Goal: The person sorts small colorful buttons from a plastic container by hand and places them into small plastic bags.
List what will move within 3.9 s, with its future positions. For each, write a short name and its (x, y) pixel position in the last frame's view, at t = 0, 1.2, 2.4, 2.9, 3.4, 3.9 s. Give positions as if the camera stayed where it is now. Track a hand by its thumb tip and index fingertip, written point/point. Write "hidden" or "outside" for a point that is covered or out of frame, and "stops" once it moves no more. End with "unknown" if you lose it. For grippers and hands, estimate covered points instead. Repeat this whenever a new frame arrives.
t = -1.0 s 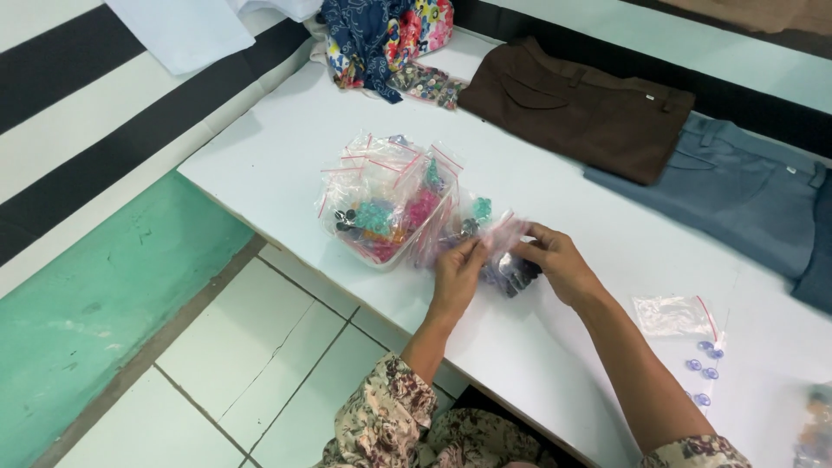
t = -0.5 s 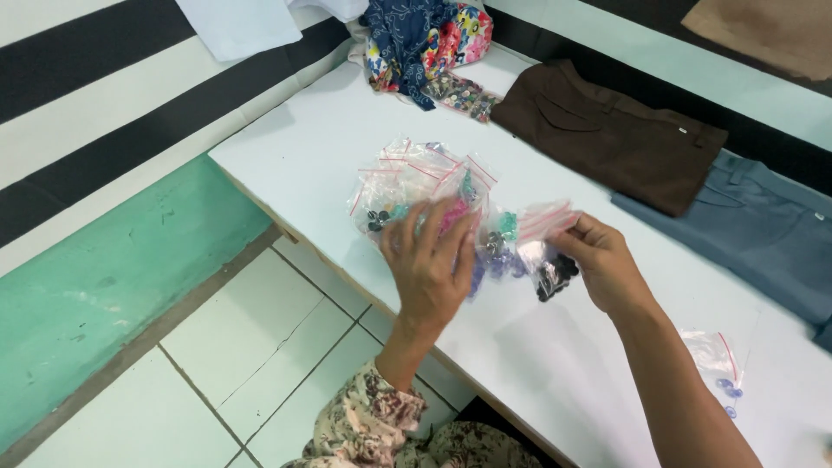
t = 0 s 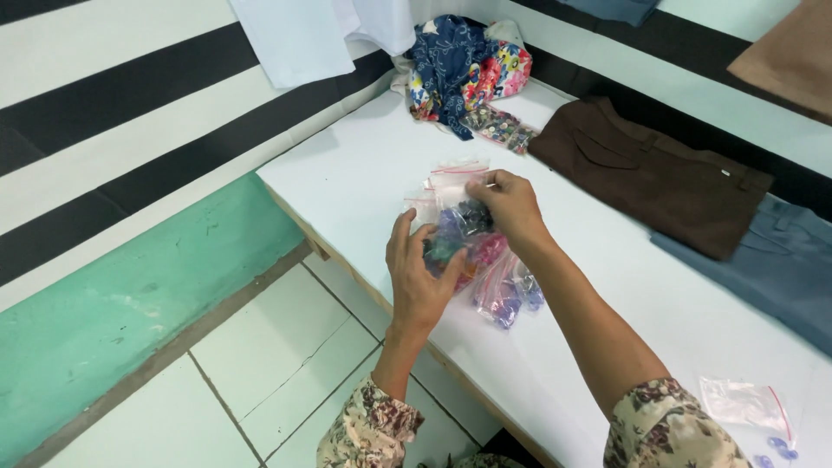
small plastic bags of black buttons: (468, 205) (436, 226) (446, 222) stops
bunch of bags of purple and teal buttons: (510, 289) (510, 289) (510, 289) (529, 287) (525, 297) (529, 308)
left hand: (464, 252)/(436, 227) (442, 229)/(434, 212) (454, 258)/(451, 240) (484, 319)/(465, 295) (506, 302)/(487, 278) (501, 295)/(499, 289)
right hand: (467, 188)/(472, 189) (445, 200)/(440, 202) (563, 247)/(556, 222) (559, 255)/(552, 243) (503, 267)/(504, 247) (521, 274)/(522, 269)

